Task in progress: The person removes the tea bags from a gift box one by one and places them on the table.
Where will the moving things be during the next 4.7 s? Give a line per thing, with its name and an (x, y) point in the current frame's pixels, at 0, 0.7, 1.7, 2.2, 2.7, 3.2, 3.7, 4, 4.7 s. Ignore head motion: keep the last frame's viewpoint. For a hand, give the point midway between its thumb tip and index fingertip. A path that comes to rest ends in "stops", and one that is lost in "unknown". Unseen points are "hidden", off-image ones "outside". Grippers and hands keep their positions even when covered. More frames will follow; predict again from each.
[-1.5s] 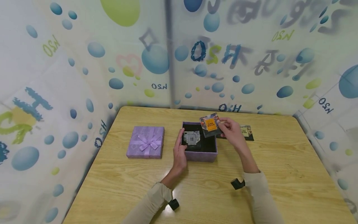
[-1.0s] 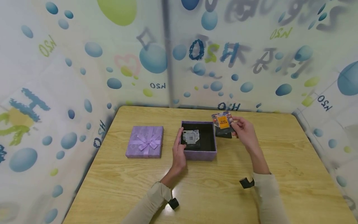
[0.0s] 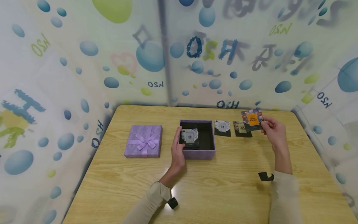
tea bag with orange label: (253, 120) (258, 124) (261, 128) stops
right hand: (259, 120) (264, 124) (267, 130) (268, 131) (269, 132) (268, 132) (264, 128) (258, 126) (234, 124)

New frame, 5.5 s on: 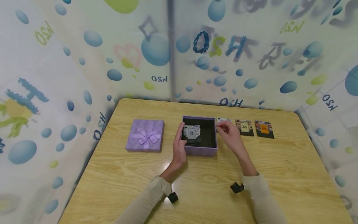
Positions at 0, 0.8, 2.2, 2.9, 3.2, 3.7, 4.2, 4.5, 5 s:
tea bag with white label: (192, 134) (192, 134) (190, 133) (190, 130) (190, 132) (195, 129) (211, 126) (218, 128) (227, 130)
right hand: (214, 127) (196, 128) (191, 131) (189, 132) (192, 129) (196, 125) (214, 122) (222, 124) (231, 125)

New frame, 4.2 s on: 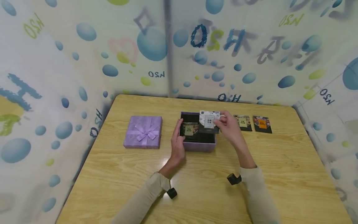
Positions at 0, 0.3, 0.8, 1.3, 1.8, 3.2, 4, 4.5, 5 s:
tea bag with white label: (209, 122) (217, 125) (226, 126) (228, 131) (226, 137) (226, 140) stops
right hand: (212, 118) (220, 120) (229, 121) (232, 124) (229, 132) (228, 136) (228, 131) (219, 125) (202, 125)

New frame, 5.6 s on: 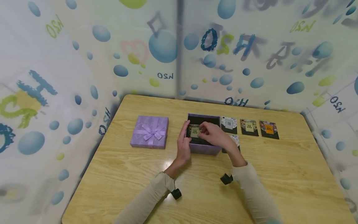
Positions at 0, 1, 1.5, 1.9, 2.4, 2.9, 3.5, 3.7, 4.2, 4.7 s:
tea bag with pale yellow label: (195, 133) (195, 132) (195, 131) (194, 130) (195, 129) (196, 127) (200, 127) (201, 127) (210, 127) (220, 131)
right hand: (196, 132) (194, 130) (196, 127) (196, 128) (196, 123) (198, 121) (203, 121) (205, 121) (215, 122) (225, 126)

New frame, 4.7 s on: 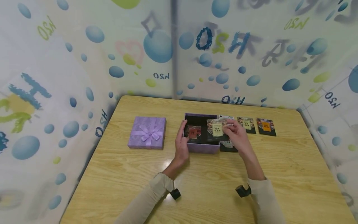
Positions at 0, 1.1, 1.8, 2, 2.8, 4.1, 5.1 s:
tea bag with pale yellow label: (217, 130) (241, 134) (249, 138) (250, 139) (251, 143) (251, 143) (247, 144)
right hand: (222, 125) (245, 129) (252, 133) (253, 135) (254, 142) (256, 143) (248, 134)

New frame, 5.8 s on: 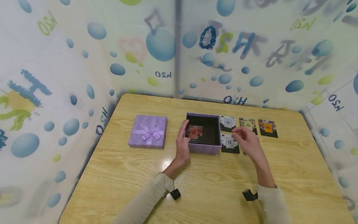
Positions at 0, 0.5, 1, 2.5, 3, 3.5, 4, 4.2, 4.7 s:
tea bag with red label: (194, 134) (194, 134) (194, 134) (193, 133) (193, 130) (193, 129) (192, 127) stops
right hand: (230, 132) (215, 129) (200, 129) (192, 131) (195, 126) (192, 128) (193, 124) (194, 123) (196, 121)

